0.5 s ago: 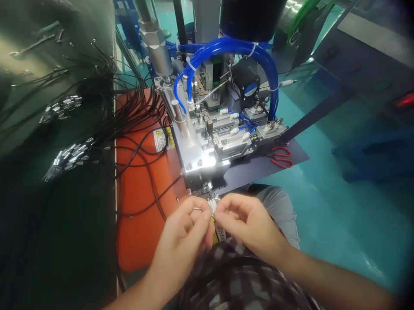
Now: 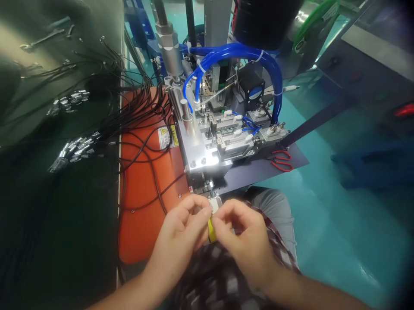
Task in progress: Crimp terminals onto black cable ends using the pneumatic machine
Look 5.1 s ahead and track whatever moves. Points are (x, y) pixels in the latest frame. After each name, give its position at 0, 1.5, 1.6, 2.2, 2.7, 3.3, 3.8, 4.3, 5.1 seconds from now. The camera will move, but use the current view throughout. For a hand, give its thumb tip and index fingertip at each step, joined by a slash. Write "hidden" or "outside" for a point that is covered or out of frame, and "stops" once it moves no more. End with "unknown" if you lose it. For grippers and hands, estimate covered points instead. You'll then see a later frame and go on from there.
black cable with exposed colored wires: (211, 215) (210, 188) (211, 186) (211, 185) (212, 185) (211, 186) (210, 185) (209, 200) (210, 203)
left hand: (211, 207)/(209, 217) (197, 195)/(210, 192) (196, 195)/(211, 190) (196, 198)/(211, 184) (195, 199)/(209, 184) (196, 200)/(209, 186) (196, 199)/(208, 185) (206, 206)/(211, 210) (206, 209)/(210, 214)
right hand: (215, 219)/(219, 228) (212, 182)/(220, 190) (212, 181)/(219, 189) (211, 180)/(220, 189) (214, 181)/(219, 189) (219, 181)/(222, 191) (217, 181)/(218, 189) (213, 191)/(219, 201) (221, 197)/(221, 199)

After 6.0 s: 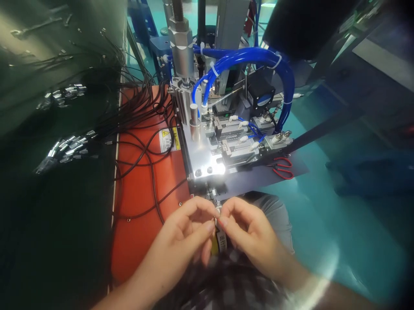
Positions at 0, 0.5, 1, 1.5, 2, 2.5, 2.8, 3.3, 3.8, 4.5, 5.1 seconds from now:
black cable with exposed colored wires: (216, 220) (214, 220) (214, 208) (217, 202) (217, 196) (215, 194) stops
left hand: (219, 219)/(218, 221) (217, 215)/(214, 223) (212, 216)/(213, 216) (210, 206)/(216, 205) (206, 202)/(217, 197) (202, 205)/(213, 194) (205, 202)/(214, 194) stops
right hand: (218, 218)/(226, 228) (220, 222)/(224, 233) (225, 203)/(223, 207) (222, 195)/(223, 201) (222, 191)/(224, 196) (220, 189)/(221, 195) (219, 188)/(221, 194) (219, 188)/(221, 194) (220, 189)/(222, 195) (222, 187)/(220, 191) (221, 190)/(221, 195)

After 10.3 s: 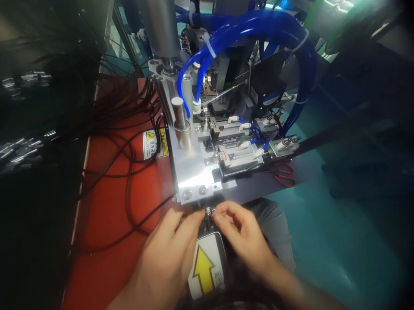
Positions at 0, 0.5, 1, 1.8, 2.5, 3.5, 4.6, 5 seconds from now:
left hand: (202, 226)/(209, 216) (200, 226)/(208, 216) (201, 226)/(208, 217) (195, 226)/(206, 216) (197, 227)/(207, 215) (198, 225)/(208, 219) (191, 227)/(205, 223) (191, 227)/(204, 219)
right hand: (215, 215)/(214, 220) (220, 214)/(220, 223) (221, 213)/(221, 221) (221, 207)/(219, 214) (217, 208)/(218, 217) (216, 207)/(216, 216) (220, 215)/(219, 223) (215, 212)/(220, 219)

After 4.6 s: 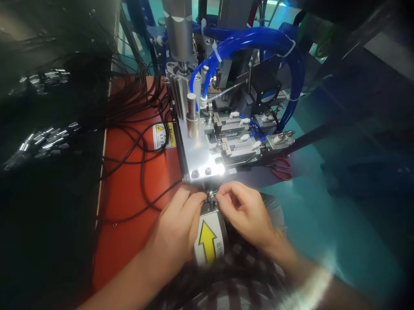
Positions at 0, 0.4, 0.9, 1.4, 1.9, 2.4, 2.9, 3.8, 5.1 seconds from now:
black cable with exposed colored wires: (210, 197) (210, 196) (210, 196) (210, 197) (200, 201) (198, 201) (208, 198) (210, 197) (183, 209)
left hand: (197, 205)/(209, 202) (197, 205)/(208, 199) (198, 204)/(207, 199) (193, 206)/(204, 197) (180, 211)/(194, 207) (177, 211)/(187, 203) (179, 209)/(203, 200) (187, 216)/(205, 198) (145, 229)/(171, 211)
right hand: (221, 196)/(220, 203) (217, 194)/(221, 200) stops

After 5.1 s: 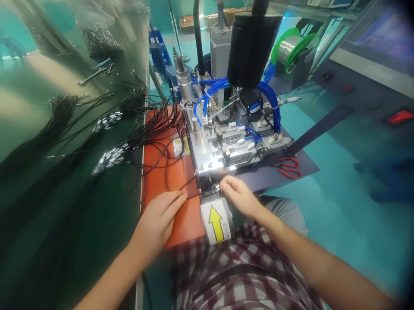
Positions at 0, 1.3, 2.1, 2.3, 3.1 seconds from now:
black cable with exposed colored wires: (196, 195) (186, 197) (192, 196) stops
left hand: (171, 209)/(187, 197) (168, 199)/(174, 195) (168, 204)/(178, 197) (169, 205)/(179, 197) (170, 211)/(181, 198)
right hand: (220, 183)/(226, 192) (220, 184)/(226, 193) (222, 182)/(226, 191) (226, 180)/(226, 190) (241, 194)/(244, 208)

